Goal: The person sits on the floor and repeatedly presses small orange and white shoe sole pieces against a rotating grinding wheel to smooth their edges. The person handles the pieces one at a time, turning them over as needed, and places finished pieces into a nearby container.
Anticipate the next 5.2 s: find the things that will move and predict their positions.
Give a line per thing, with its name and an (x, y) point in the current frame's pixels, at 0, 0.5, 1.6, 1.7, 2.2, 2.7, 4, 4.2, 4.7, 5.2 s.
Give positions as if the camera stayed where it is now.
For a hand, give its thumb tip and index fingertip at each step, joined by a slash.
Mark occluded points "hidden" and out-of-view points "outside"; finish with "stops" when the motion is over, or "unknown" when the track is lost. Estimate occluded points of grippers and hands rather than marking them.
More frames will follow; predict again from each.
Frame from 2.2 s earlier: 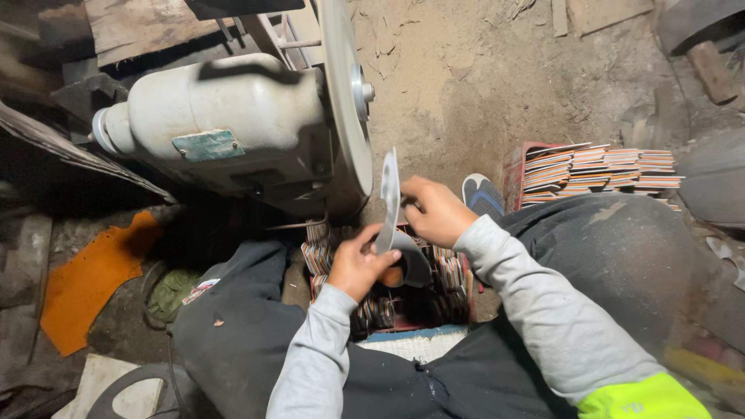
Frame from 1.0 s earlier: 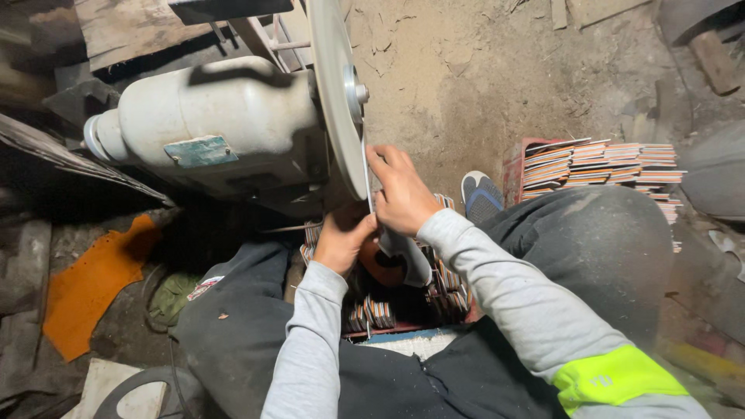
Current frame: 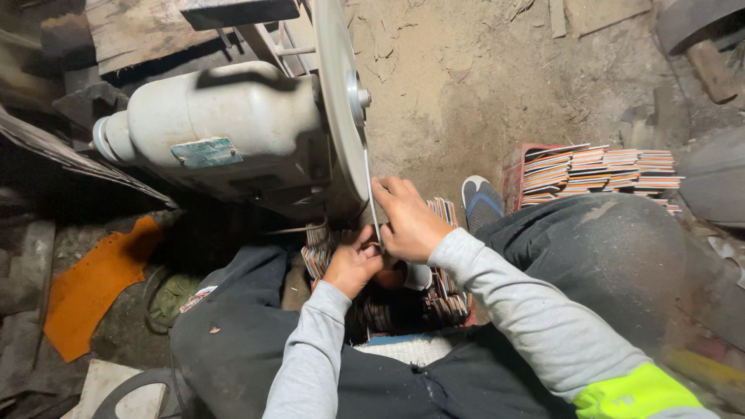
white curved sole piece: (371, 196) (388, 236) (370, 192) (369, 192) (381, 200) (371, 206) (371, 199) (361, 189) (367, 217) (381, 221)
left hand: (382, 260)/(376, 227) (431, 297)/(415, 267) (387, 230)/(386, 210) (386, 240)/(386, 219) (401, 247)/(387, 215) (391, 254)/(392, 224) (395, 245)/(386, 212) (393, 231)/(397, 215) (388, 260)/(388, 238) (370, 247)/(343, 216)
right hand: (385, 226)/(370, 179) (418, 261)/(412, 236) (396, 192)/(371, 163) (398, 199)/(372, 173) (402, 195)/(386, 181) (395, 208)/(376, 185) (395, 199)/(385, 181) (385, 190)/(369, 164) (396, 216)/(378, 195) (415, 213)/(411, 207)

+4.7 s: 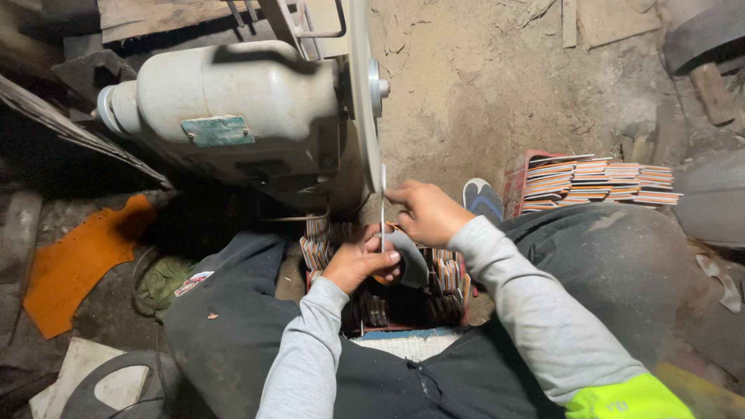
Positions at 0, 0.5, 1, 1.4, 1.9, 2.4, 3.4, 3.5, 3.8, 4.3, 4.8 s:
white curved sole piece: (383, 209) (394, 215) (399, 192) (395, 173) (405, 241) (454, 338) (382, 261) (376, 258) (371, 257) (408, 262) (408, 262)
orange curved sole piece: (385, 276) (385, 276) (385, 276) (385, 276) (385, 276) (385, 276) (358, 279) (360, 278) (361, 276) (356, 261) (359, 259)
left hand: (392, 256)/(393, 234) (374, 242)/(349, 208) (408, 240)/(403, 209) (397, 220)/(397, 205) (403, 280)/(400, 246) (381, 301)/(395, 269) (365, 279)/(347, 250) (372, 273)/(351, 248) (371, 272)/(350, 258) (369, 265)/(352, 245) (368, 260)/(352, 239)
right hand: (404, 212)/(387, 190) (423, 211)/(418, 204) (404, 205)/(408, 193) (399, 186)/(385, 154) (416, 233)/(392, 206) (431, 264)/(419, 260) (401, 246)/(397, 228) (399, 250)/(388, 233) (400, 248)/(390, 234) (383, 278)/(380, 265) (378, 279)/(375, 252)

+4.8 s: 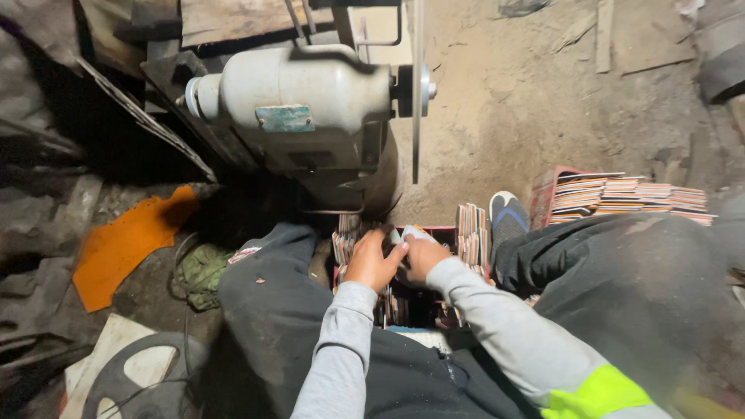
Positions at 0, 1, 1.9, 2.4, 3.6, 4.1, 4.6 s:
orange curved sole piece: (393, 247) (428, 176) (429, 183) (422, 174) (427, 204) (426, 169) (424, 170)
left hand: (404, 245)/(389, 226) (436, 218)/(436, 196) (432, 229)/(428, 207) (432, 225)/(430, 203) (428, 246)/(415, 215) (436, 210)/(434, 194) (434, 208)/(436, 205)
right hand: (408, 270)/(407, 245) (442, 187)/(433, 153) (449, 186)/(433, 163) (443, 182)/(427, 152) (445, 208)/(436, 199) (444, 177)/(429, 145) (439, 185)/(425, 154)

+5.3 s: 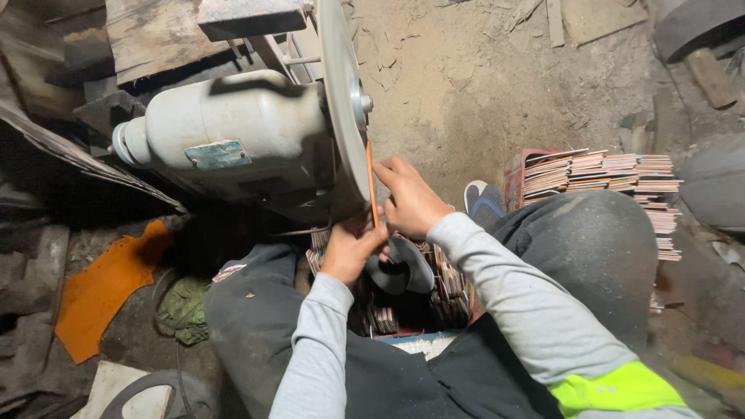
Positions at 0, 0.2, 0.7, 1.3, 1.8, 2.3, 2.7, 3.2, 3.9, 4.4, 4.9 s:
orange curved sole piece: (372, 186) (369, 181) (392, 223) (387, 210) (371, 185) (389, 225) (371, 186) (379, 218) (400, 215) (372, 192) (385, 218)
left hand: (386, 228)/(385, 211) (383, 217)/(383, 206) (439, 280)/(420, 259) (421, 253)/(406, 220) (394, 223)/(389, 204) (409, 273)/(378, 230) (393, 232)/(391, 205) (410, 265)/(393, 233) (410, 263)/(386, 219) (389, 238)/(388, 212) (398, 264)/(389, 234)
right hand: (391, 201)/(372, 162) (385, 196)/(370, 154) (410, 266)/(393, 223) (391, 187)/(384, 189) (399, 188)/(371, 162) (418, 222)/(390, 213) (392, 187)/(368, 169) (403, 218)/(380, 206) (407, 196)/(416, 196) (391, 193)/(372, 168) (410, 218)/(389, 202)

